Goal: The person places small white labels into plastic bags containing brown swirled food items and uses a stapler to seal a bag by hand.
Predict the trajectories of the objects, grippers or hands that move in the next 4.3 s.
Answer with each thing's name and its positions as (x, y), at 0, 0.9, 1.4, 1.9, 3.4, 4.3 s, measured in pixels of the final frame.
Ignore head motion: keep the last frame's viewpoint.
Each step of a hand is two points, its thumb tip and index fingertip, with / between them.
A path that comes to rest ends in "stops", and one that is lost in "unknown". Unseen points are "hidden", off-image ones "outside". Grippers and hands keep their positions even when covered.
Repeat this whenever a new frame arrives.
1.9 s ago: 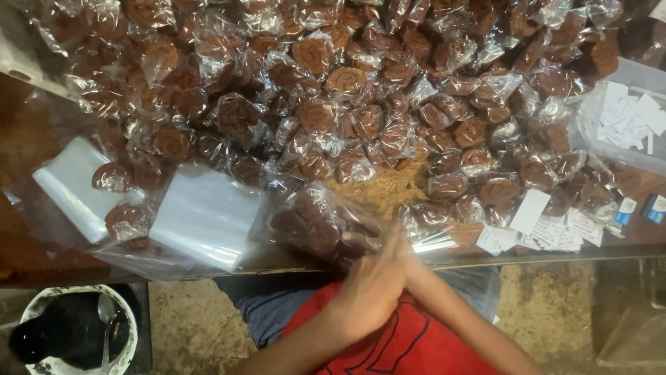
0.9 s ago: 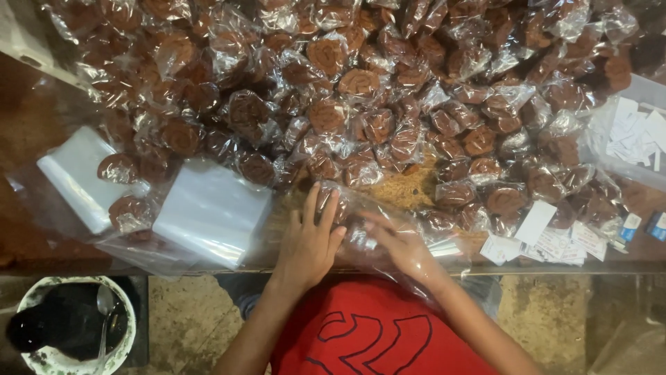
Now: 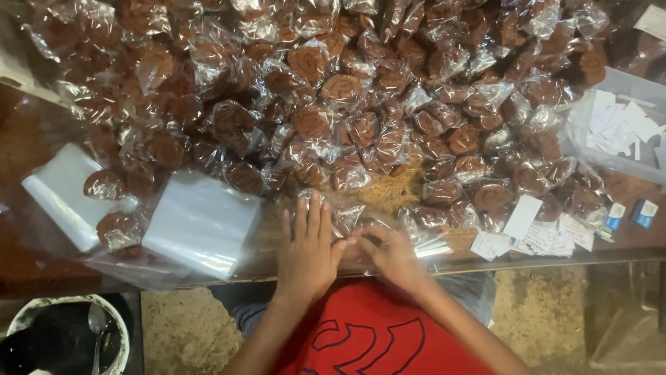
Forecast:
clear plastic bag of brown rolls: (333, 229) (320, 226) (319, 226) (318, 225) (308, 228) (306, 228)
wrapped brown swirl roll: hidden (485, 89) (443, 170) (446, 192) hidden hidden
wrapped brown swirl roll: hidden hidden hidden (548, 9) (391, 197) hidden
left hand: (347, 241)/(327, 203) (348, 244)/(326, 204) (349, 243)/(325, 203) (337, 236)/(325, 202) (380, 253)/(382, 240) (383, 253)/(384, 256)
right hand: (349, 234)/(349, 228) (474, 98)/(484, 93) (449, 169)/(426, 156) (536, 20)/outside (381, 203)/(384, 190) (408, 147)/(415, 119)

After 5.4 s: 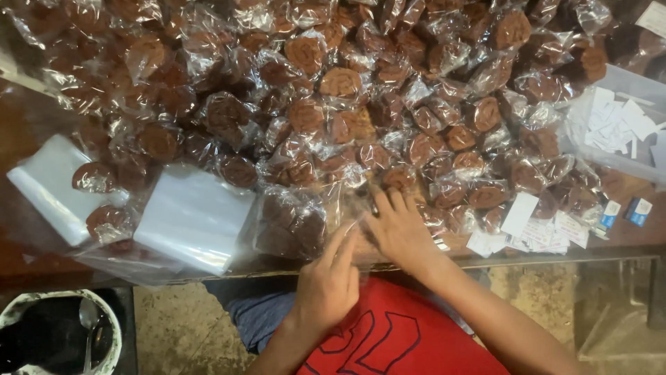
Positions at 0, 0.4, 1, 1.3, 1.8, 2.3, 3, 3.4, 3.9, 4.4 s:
wrapped brown swirl roll: (399, 179) (412, 195) (384, 241) (371, 236) (344, 241) hidden hidden hidden hidden hidden
left hand: (348, 263)/(358, 226) (359, 269)/(360, 219) (362, 270)/(379, 220) (359, 276)/(382, 225) (370, 281)/(390, 231) (318, 249)/(337, 235) (341, 241)/(316, 202) (340, 238)/(318, 201) (346, 236)/(330, 197) (352, 232)/(331, 196)
right hand: (372, 231)/(354, 198) (403, 211)/(417, 177) (371, 259)/(373, 264) (370, 237)/(366, 222) (368, 228)/(364, 213) (340, 236)/(330, 231) (334, 240)/(331, 227) (341, 246)/(341, 245) (362, 259)/(354, 245) (355, 76)/(352, 31)

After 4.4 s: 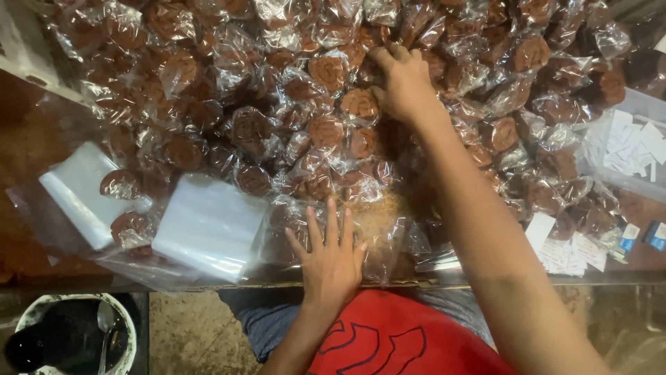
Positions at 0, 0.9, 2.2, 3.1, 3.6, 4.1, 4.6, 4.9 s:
clear plastic bag of brown rolls: (317, 237) (333, 240) (315, 238) (320, 234) (326, 241) (324, 236) (350, 244) (351, 249)
wrapped brown swirl roll: (379, 65) (451, 162) (433, 228) (367, 228) hidden hidden hidden hidden
left hand: (366, 244)/(347, 208) (368, 115)/(360, 91) (357, 268)/(385, 229) (380, 287)/(402, 227) (370, 205)/(374, 211) (390, 228)/(395, 232) (394, 269)/(388, 222) (397, 269)/(389, 218)
right hand: (374, 92)/(373, 48) (440, 164)/(459, 153) (444, 240)/(436, 209) (384, 230)/(383, 232) (372, 225)/(382, 235) (344, 266)/(348, 235) (406, 245)/(397, 259) (395, 248)/(383, 233)

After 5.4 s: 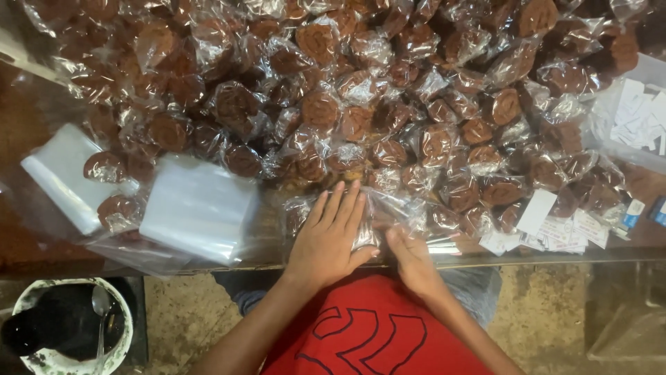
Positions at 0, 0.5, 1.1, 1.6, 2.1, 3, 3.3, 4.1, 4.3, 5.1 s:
small white printed label: hidden hidden hidden hidden hidden (626, 219) (441, 201) (439, 218) (428, 227) (387, 218)
left hand: (379, 251)/(363, 195) (378, 249)/(362, 194) (381, 253)/(368, 201) (384, 256)/(368, 200) (383, 260)/(366, 202) (383, 262)/(365, 200) (383, 262)/(367, 200) (382, 259)/(366, 200) (385, 257)/(366, 197) (324, 227)/(292, 187)
right hand: (390, 226)/(371, 221) (393, 246)/(391, 261) (386, 231)/(378, 211) (457, 221)/(456, 225) (513, 243)/(554, 216) (636, 228)/(630, 249) (436, 239)/(436, 235) (448, 241)/(451, 223) (434, 226)/(462, 210) (389, 210)/(395, 206)

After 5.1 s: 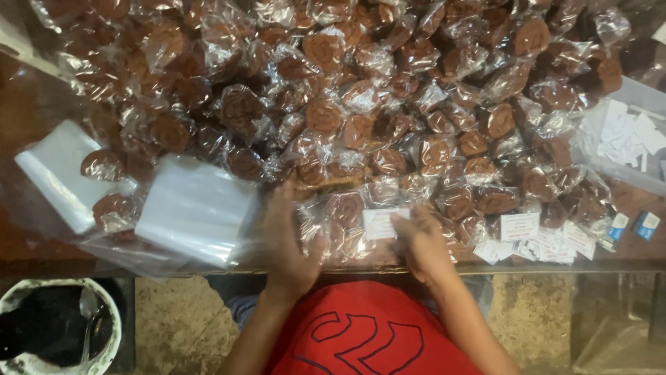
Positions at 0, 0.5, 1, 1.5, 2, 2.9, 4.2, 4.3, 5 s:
clear plastic bag of brown rolls: (343, 227) (334, 228) (333, 225) (341, 226) (367, 210) (354, 236) (374, 254) (375, 248) (371, 242)
small white printed label: (385, 223) (357, 224) (338, 237) (331, 231) (355, 243) hidden hidden hidden hidden
left hand: (323, 230)/(293, 190) (303, 238)/(273, 195) (308, 239)/(280, 197) (317, 238)/(290, 197) (359, 246)/(355, 194) (352, 255)/(346, 225) (370, 251)/(385, 259) (364, 251)/(378, 251) (362, 252)/(359, 234)
right hand: (387, 215)/(393, 212) (371, 228)/(377, 229) (349, 223)/(350, 218) (380, 221)/(386, 233) (403, 243)/(407, 243) (412, 224)/(435, 212) (387, 281)/(376, 252) (391, 267)/(389, 259) (374, 264)/(376, 243)

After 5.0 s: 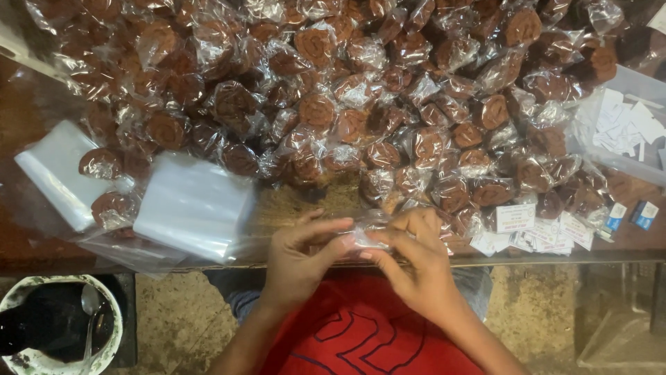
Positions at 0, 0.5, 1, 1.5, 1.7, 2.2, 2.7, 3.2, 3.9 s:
metal stapler: hidden hidden hidden (419, 242) (427, 238) (522, 229) (413, 247) (422, 249) (408, 254)
left hand: (353, 243)/(350, 225) (357, 246)/(351, 225) (365, 245)/(362, 237) (362, 241)/(362, 231) (362, 238)/(361, 229) (369, 233)/(364, 230) (379, 234)/(375, 236) (378, 245)/(367, 245) (370, 249)/(350, 204)
right hand: (365, 255)/(367, 234) (372, 241)/(375, 237) (378, 246)/(372, 239) (426, 256)/(423, 232) (433, 252)/(426, 233) (525, 252)/(498, 211) (392, 265)/(396, 234) (396, 257)/(402, 239) (379, 264)/(388, 233)

